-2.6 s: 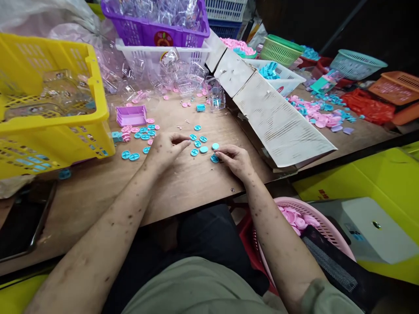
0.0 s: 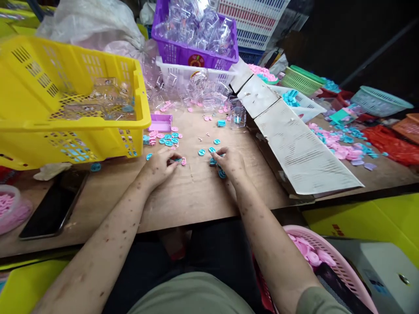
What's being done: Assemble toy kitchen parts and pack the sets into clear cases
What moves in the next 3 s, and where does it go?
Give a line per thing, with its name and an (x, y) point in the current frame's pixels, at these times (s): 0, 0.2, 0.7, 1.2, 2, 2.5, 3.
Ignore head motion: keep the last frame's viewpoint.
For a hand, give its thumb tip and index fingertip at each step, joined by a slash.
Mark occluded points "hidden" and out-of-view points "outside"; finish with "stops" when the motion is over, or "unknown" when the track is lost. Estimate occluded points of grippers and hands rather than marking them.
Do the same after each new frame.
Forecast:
blue oval toy piece: (177, 160) (174, 154) (175, 152) (185, 157) (190, 161) (191, 161) (192, 165)
blue oval toy piece: (202, 152) (202, 152) (201, 151) (191, 163) (191, 165) (193, 166) (207, 164)
left hand: (177, 162)/(182, 159) (174, 155)/(178, 153) (177, 153)/(179, 150) (185, 159)/(189, 153) (189, 163)/(192, 160) (191, 164)/(193, 161) (194, 171)/(193, 166)
right hand: (212, 154)/(213, 154) (211, 155)/(211, 155) (203, 154)/(200, 150) (191, 166)/(188, 164) (196, 165)/(194, 168) (195, 167)/(193, 169) (196, 168)/(196, 160)

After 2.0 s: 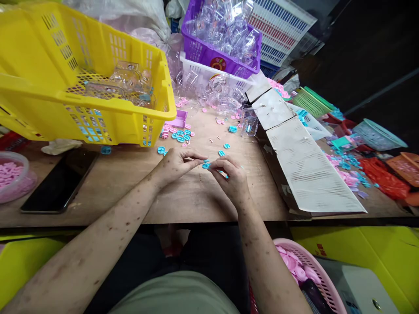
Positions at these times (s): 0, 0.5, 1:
blue oval toy piece: (206, 166) (207, 167) (221, 168)
left hand: (205, 163)/(207, 161) (208, 164)/(207, 162) (208, 172)/(207, 167)
right hand: (210, 167)/(208, 169) (210, 168)/(207, 170) (209, 170)/(211, 161)

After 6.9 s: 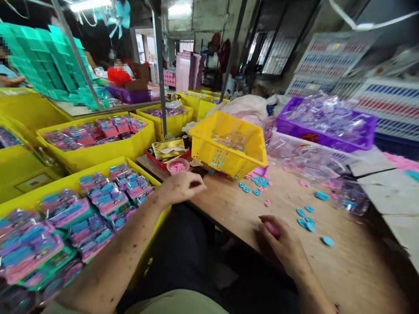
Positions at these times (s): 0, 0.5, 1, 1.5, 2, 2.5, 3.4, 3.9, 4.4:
pink oval toy sink: hidden (230, 203) (223, 204) (235, 208) (234, 210) (235, 213) (233, 217) (229, 219) (227, 221)
tiny pink toy faucet: hidden hidden hidden hidden hidden (232, 204) (231, 210) (230, 212) (227, 212)
right hand: (263, 226)/(262, 221) (279, 226)/(285, 211) (223, 213)/(223, 204) (236, 207)/(233, 212) (234, 207)/(230, 209) (231, 216)/(230, 219) (229, 219)/(229, 220) (227, 220)/(225, 222) (225, 223)/(224, 221)

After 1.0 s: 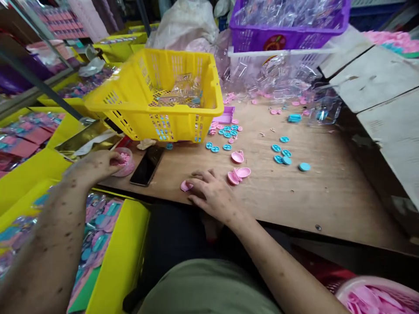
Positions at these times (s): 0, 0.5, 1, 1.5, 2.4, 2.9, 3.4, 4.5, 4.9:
pink oval toy sink: (187, 186) (201, 185) (200, 188) (200, 195) (199, 200) (198, 201) (196, 204) (201, 184) (201, 184)
pink oval toy sink: (244, 172) (244, 172) (244, 172) (244, 172) (244, 172) (244, 172) (244, 172) (258, 164) (260, 169)
tiny pink toy faucet: hidden hidden hidden (189, 189) (191, 197) (192, 198) (190, 199) (196, 179) (196, 179)
left hand: (123, 165)/(124, 162) (119, 165)/(123, 162) (121, 160)/(127, 155) (191, 190)/(193, 187) (194, 198)/(194, 196) (193, 199)/(193, 199) (192, 199)/(190, 203) (123, 162)/(125, 162) (127, 162)/(131, 159)
right hand: (192, 194)/(188, 185) (201, 183)/(201, 189) (198, 185)/(198, 187) (195, 202)/(196, 204) (193, 208)/(194, 207) (192, 208)/(193, 209) (192, 213)/(190, 210) (249, 170)/(259, 170) (253, 174)/(258, 175)

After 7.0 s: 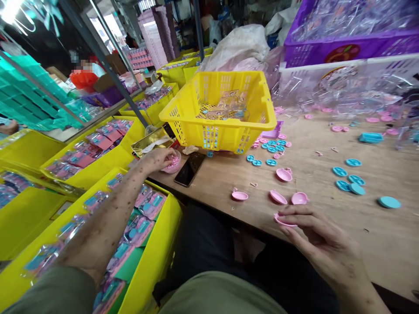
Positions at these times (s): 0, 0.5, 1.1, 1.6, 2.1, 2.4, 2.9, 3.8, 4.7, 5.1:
pink oval toy sink: (285, 220) (285, 220) (280, 223) (269, 222) (265, 235) (265, 240) (262, 237) (260, 207) stops
pink oval toy sink: (278, 197) (278, 197) (278, 197) (278, 197) (278, 197) (278, 197) (278, 197) (286, 196) (260, 226) (275, 242)
tiny pink toy faucet: hidden hidden hidden hidden (251, 224) (252, 227) (254, 230) (263, 200) stops
tiny pink toy faucet: hidden hidden hidden hidden hidden hidden hidden hidden (240, 210) (265, 227)
left hand: (172, 162)/(175, 158) (167, 159)/(173, 157) (170, 160)/(173, 158) (187, 161)/(184, 157) (261, 229)/(265, 223) (261, 230)/(267, 225) (263, 232)/(269, 235) (177, 161)/(177, 163) (248, 219)/(249, 207) (273, 232)/(272, 226)
right hand: (282, 224)/(280, 222) (283, 223)/(280, 222) (277, 225)/(274, 224) (272, 229)/(270, 228) (266, 245)/(267, 243) (267, 250)/(267, 249) (265, 247)/(264, 244) (286, 207)/(286, 201) (265, 234)/(263, 232) (271, 248)/(273, 245)

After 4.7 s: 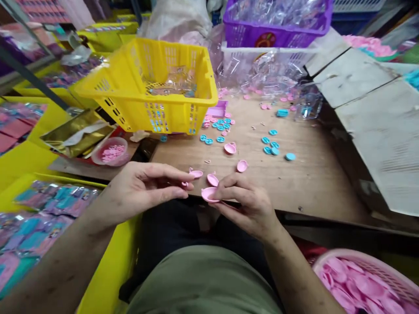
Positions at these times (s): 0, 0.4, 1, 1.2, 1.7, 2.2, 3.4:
pink oval toy sink: (210, 194) (223, 205) (219, 204) (218, 202) (212, 191) (195, 162) (195, 162)
pink oval toy sink: (242, 166) (242, 166) (242, 166) (242, 166) (242, 166) (247, 167) (223, 195)
tiny pink toy faucet: (186, 185) (211, 194) (212, 197) (213, 196) (207, 186) hidden hidden
left hand: (193, 191)/(195, 180) (217, 197)/(216, 191) (220, 197)/(216, 195) (221, 197)/(215, 197) (205, 184)/(205, 184) (167, 142)/(170, 140) (200, 179)/(197, 178)
right hand: (212, 200)/(210, 199) (218, 211)/(219, 208) (217, 212)/(216, 211) (217, 211)/(215, 209) (219, 195)/(220, 178) (241, 169)/(242, 166) (218, 201)/(218, 201)

